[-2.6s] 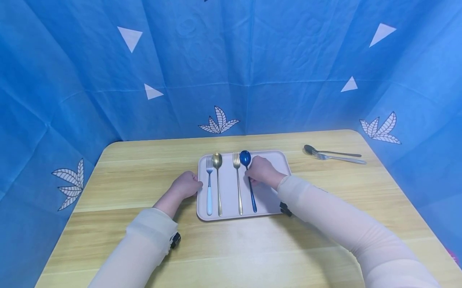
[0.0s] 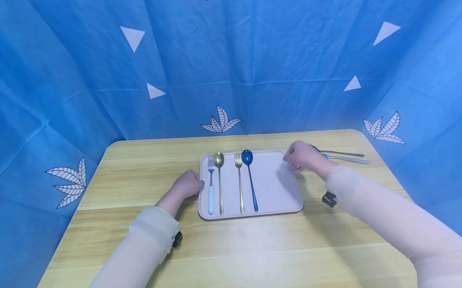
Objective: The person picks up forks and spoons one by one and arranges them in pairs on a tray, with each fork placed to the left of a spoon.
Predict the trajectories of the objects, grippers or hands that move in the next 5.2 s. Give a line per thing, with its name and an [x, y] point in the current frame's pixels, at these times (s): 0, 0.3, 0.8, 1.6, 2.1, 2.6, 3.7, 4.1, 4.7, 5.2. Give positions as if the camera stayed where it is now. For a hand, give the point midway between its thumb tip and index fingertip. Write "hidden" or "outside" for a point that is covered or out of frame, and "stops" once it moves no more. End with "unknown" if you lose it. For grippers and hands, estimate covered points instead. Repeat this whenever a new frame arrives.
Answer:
silver fork: [344, 159] [344, 159] [344, 159] [344, 159] [344, 159] [344, 159] [341, 157] [341, 158] [340, 162] [336, 166]
right hand: [286, 160] [296, 156] [312, 149] [328, 148] [329, 150] [332, 154] [334, 158] [334, 159] [331, 163] [329, 166]

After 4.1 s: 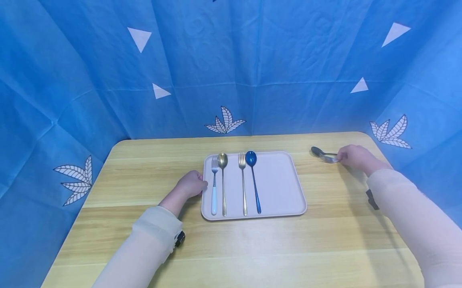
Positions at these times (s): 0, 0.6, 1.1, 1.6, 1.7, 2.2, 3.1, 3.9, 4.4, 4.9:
silver fork: [346, 162] [345, 166] [341, 170] [337, 171] [336, 172] [332, 175] [318, 177] [307, 176] [303, 175] [298, 177]
right hand: [339, 162] [336, 166] [333, 169] [329, 171] [327, 171] [321, 172] [308, 174] [297, 172] [292, 171] [288, 171]

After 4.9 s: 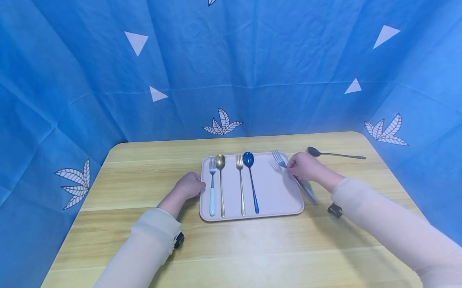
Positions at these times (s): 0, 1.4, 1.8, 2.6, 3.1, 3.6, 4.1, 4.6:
silver fork: [294, 176] [281, 181] [278, 181] stops
right hand: [285, 171] [277, 177] [276, 177] [274, 177] stops

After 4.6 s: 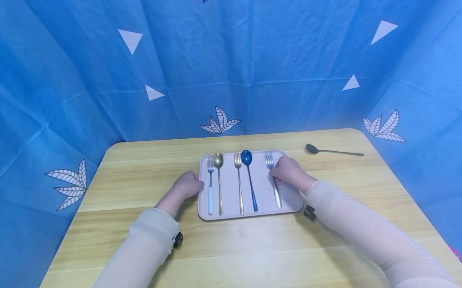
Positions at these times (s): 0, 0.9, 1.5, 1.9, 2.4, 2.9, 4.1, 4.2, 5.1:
right hand: [271, 176] [279, 174] [290, 170] [298, 168] [306, 164] [311, 162] [321, 153] stops

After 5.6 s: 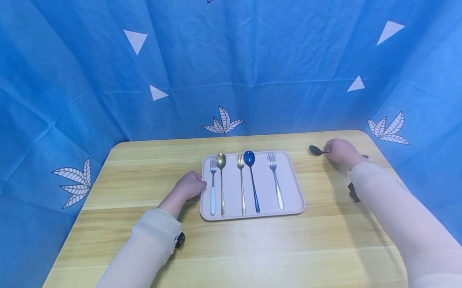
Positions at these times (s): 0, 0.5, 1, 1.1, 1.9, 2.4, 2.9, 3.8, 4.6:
black long-handled spoon: [339, 154] [339, 154] [339, 154] [339, 154] [339, 157] [339, 160] [339, 162] [336, 167] [332, 173]
right hand: [326, 153] [324, 153] [324, 153] [323, 153] [323, 154] [324, 155] [324, 156] [321, 160] [315, 164]

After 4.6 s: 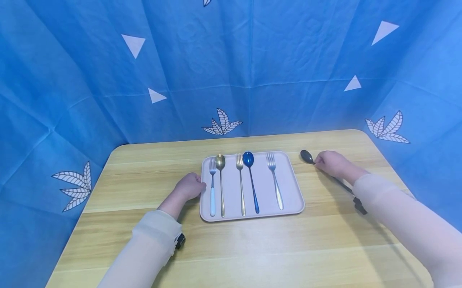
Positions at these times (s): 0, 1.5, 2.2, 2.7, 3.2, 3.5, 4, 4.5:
black long-handled spoon: [328, 173] [316, 178] [308, 178] [301, 180] [297, 180] [294, 179] [292, 179] [290, 179]
right hand: [314, 165] [302, 167] [296, 168] [293, 171] [291, 171] [289, 172] [286, 170] [285, 170]

